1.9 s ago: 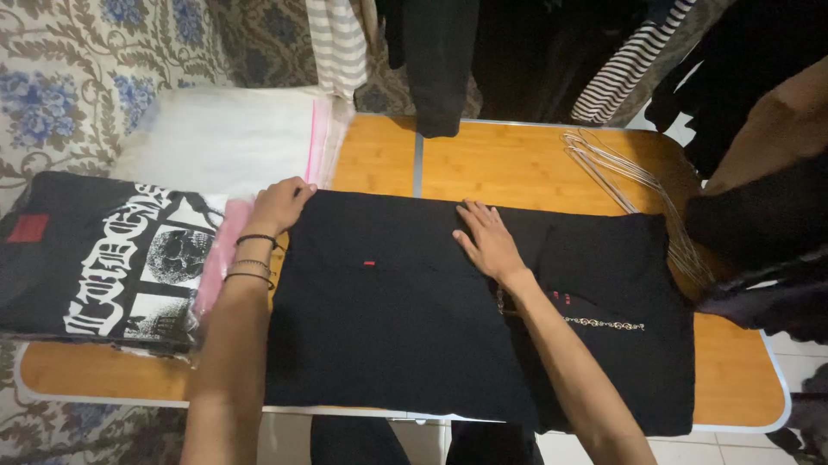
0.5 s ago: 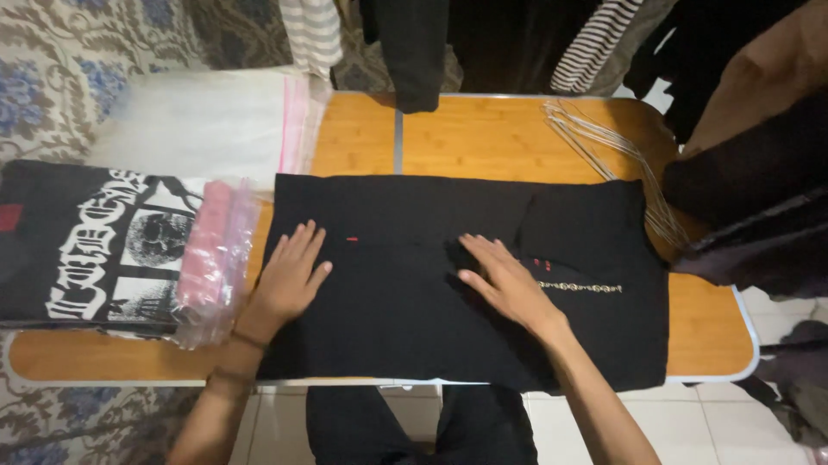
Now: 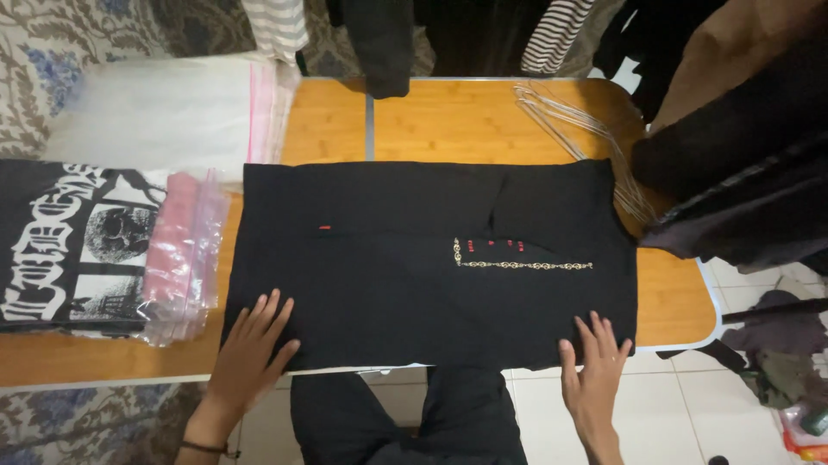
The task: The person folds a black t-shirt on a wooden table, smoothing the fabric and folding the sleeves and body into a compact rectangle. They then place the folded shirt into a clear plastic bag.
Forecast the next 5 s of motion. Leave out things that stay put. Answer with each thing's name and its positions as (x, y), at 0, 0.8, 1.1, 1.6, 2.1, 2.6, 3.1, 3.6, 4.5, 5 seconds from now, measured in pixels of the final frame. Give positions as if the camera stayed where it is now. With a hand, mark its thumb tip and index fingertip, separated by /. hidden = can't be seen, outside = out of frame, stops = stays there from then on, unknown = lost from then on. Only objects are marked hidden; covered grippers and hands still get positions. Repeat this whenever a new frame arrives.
black t-shirt: (432, 265) (428, 263) (425, 265) (426, 264) (430, 264) (427, 263) (428, 257) (428, 246) (427, 223) (430, 218)
left hand: (297, 342)/(288, 300) (299, 352)/(303, 342) (298, 341)/(295, 334) (287, 342)/(290, 334) (244, 368)/(265, 335) (241, 372)/(257, 345) (234, 344)/(238, 323) (237, 318)/(240, 308) (228, 243)/(226, 238) (244, 217)/(240, 211)
right hand: (561, 342)/(576, 322) (592, 357)/(596, 353) (617, 355)/(606, 365) (589, 385)/(599, 383) (621, 383)/(631, 385) (658, 380)/(647, 379) (681, 333)/(659, 314) (681, 288)/(658, 287) (658, 189)/(641, 189) (622, 152)/(615, 163)

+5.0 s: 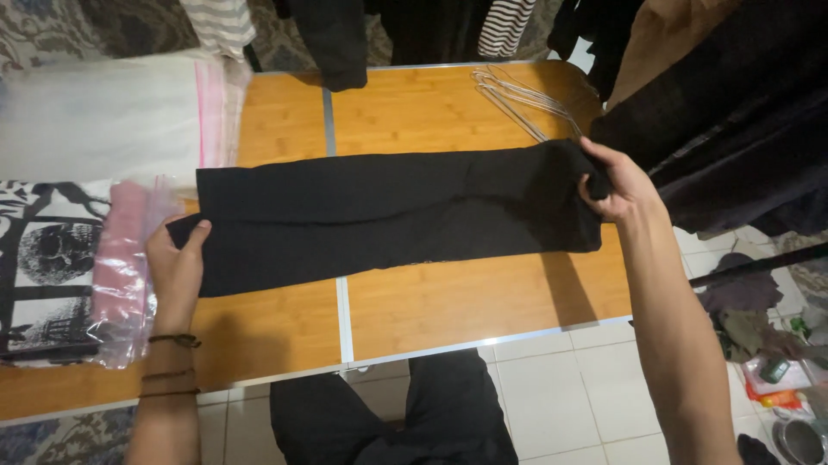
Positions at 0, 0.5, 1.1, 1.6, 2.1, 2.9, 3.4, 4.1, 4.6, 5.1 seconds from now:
left hand: (206, 223)/(201, 217) (214, 213)/(209, 212) (227, 186)/(205, 180) (345, 239)/(325, 210) (335, 256)/(314, 219) (329, 261)/(322, 227) (331, 269)/(336, 244) (343, 267)/(342, 264) (340, 269)/(341, 262) (306, 272)/(322, 256)
right hand: (586, 139)/(580, 150) (559, 134)/(557, 142) (552, 150)/(538, 158) (489, 218)/(501, 196) (478, 244)/(491, 208) (470, 263)/(470, 245) (467, 264)/(468, 259) (436, 258)/(437, 254) (458, 264)/(456, 259) (506, 258)/(501, 246)

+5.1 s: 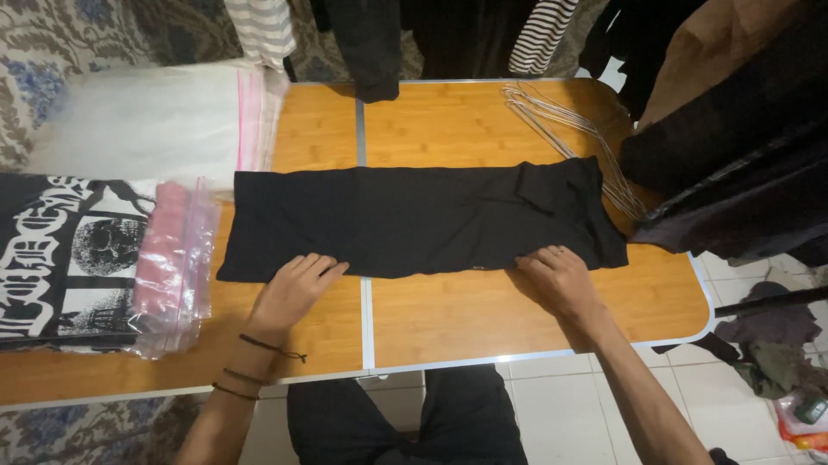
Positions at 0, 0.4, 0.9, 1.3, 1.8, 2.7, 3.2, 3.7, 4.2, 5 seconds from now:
black t-shirt: (423, 221) (425, 223) (423, 224) (423, 224) (421, 235) (427, 258) (429, 256) stops
left hand: (327, 277)/(343, 262) (319, 277)/(338, 262) (313, 266)/(299, 229) (307, 272)/(285, 226) (304, 283)/(282, 238) (250, 285)/(224, 278) (224, 282)/(223, 287) (233, 292)/(224, 286) (492, 257)/(493, 227) (508, 189)/(508, 181)
right hand: (525, 273)/(520, 260) (539, 282)/(534, 272) (562, 262)/(576, 230) (570, 263)/(585, 228) (570, 282)/(587, 247) (580, 305)/(595, 273) (578, 305)/(594, 273) (570, 277)/(588, 249) (563, 226)/(566, 211) (566, 167)/(565, 147)

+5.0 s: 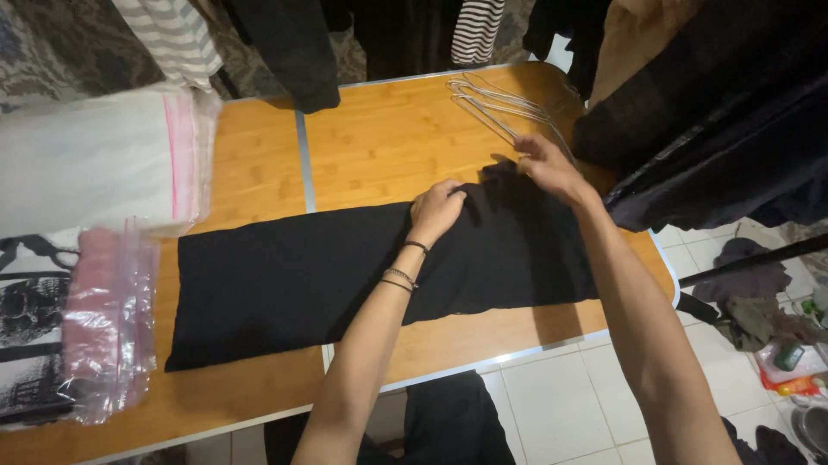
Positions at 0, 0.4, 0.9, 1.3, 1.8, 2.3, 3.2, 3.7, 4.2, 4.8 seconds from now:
left hand: (462, 195)/(462, 185) (457, 210)/(463, 187) (440, 183)/(436, 202) (453, 194)/(454, 182) (437, 172)/(436, 181) (445, 167)/(440, 162) (439, 265)/(441, 263) (451, 254)/(460, 244) (486, 254)/(480, 219) (476, 255)/(464, 219)
right hand: (518, 165)/(515, 144) (514, 182)/(514, 165) (520, 160)/(527, 156) (511, 174)/(523, 168) (521, 161)/(524, 146) (523, 155)/(530, 125) (549, 280)/(545, 266) (554, 274)/(537, 264) (499, 244)/(515, 212) (503, 239)/(523, 209)

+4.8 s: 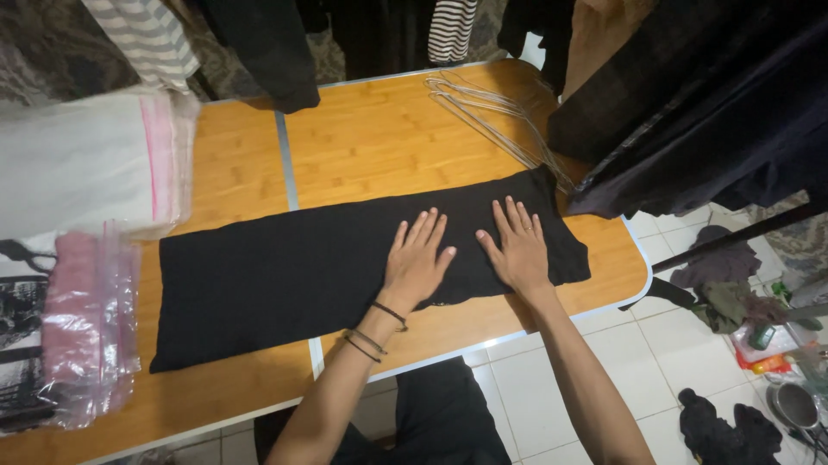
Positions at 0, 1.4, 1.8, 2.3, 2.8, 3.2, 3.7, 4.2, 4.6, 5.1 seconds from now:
black t-shirt: (370, 262) (370, 262) (364, 264) (364, 268) (362, 273) (356, 273) (372, 267) (375, 267) (385, 267) (389, 267)
left hand: (453, 249)/(440, 214) (250, 356)/(240, 308) (180, 358)/(200, 326) (171, 373)/(186, 347) (161, 383)/(177, 351) (154, 337)/(126, 314) (191, 297)/(148, 304) (183, 290)/(154, 282) (247, 258)/(221, 251) (264, 264)/(245, 247)
right hand: (479, 233)/(498, 203) (435, 314)/(432, 296) (453, 308)/(438, 292) (453, 312)/(437, 296) (449, 319)/(437, 305) (328, 294)/(334, 258) (245, 254)/(243, 232) (268, 251)/(254, 231) (285, 249)/(257, 234) (300, 245)/(255, 245)

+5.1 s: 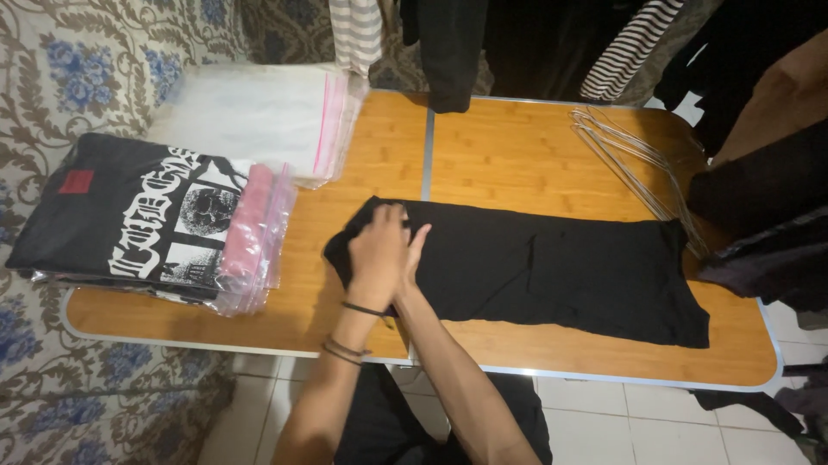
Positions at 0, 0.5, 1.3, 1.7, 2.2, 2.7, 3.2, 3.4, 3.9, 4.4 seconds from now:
black t-shirt: (511, 267) (494, 266) (495, 266) (496, 265) (517, 270) (521, 269) (532, 271) stops
left hand: (410, 231)/(396, 212) (312, 243)/(293, 218) (339, 256)/(315, 258) (334, 249)/(311, 232) (394, 240)/(385, 226) (407, 258)/(405, 224) (429, 272)/(437, 241) (411, 266)/(433, 232) (382, 219)/(396, 202) (397, 187)/(404, 188)
right hand: (427, 226)/(386, 215) (404, 219)/(390, 202) (394, 221)/(387, 204) (392, 221)/(383, 203) (420, 220)/(392, 202) (435, 223)/(392, 212) (450, 232)/(409, 228) (452, 225)/(427, 205) (437, 228)/(417, 207) (410, 248)/(403, 243)

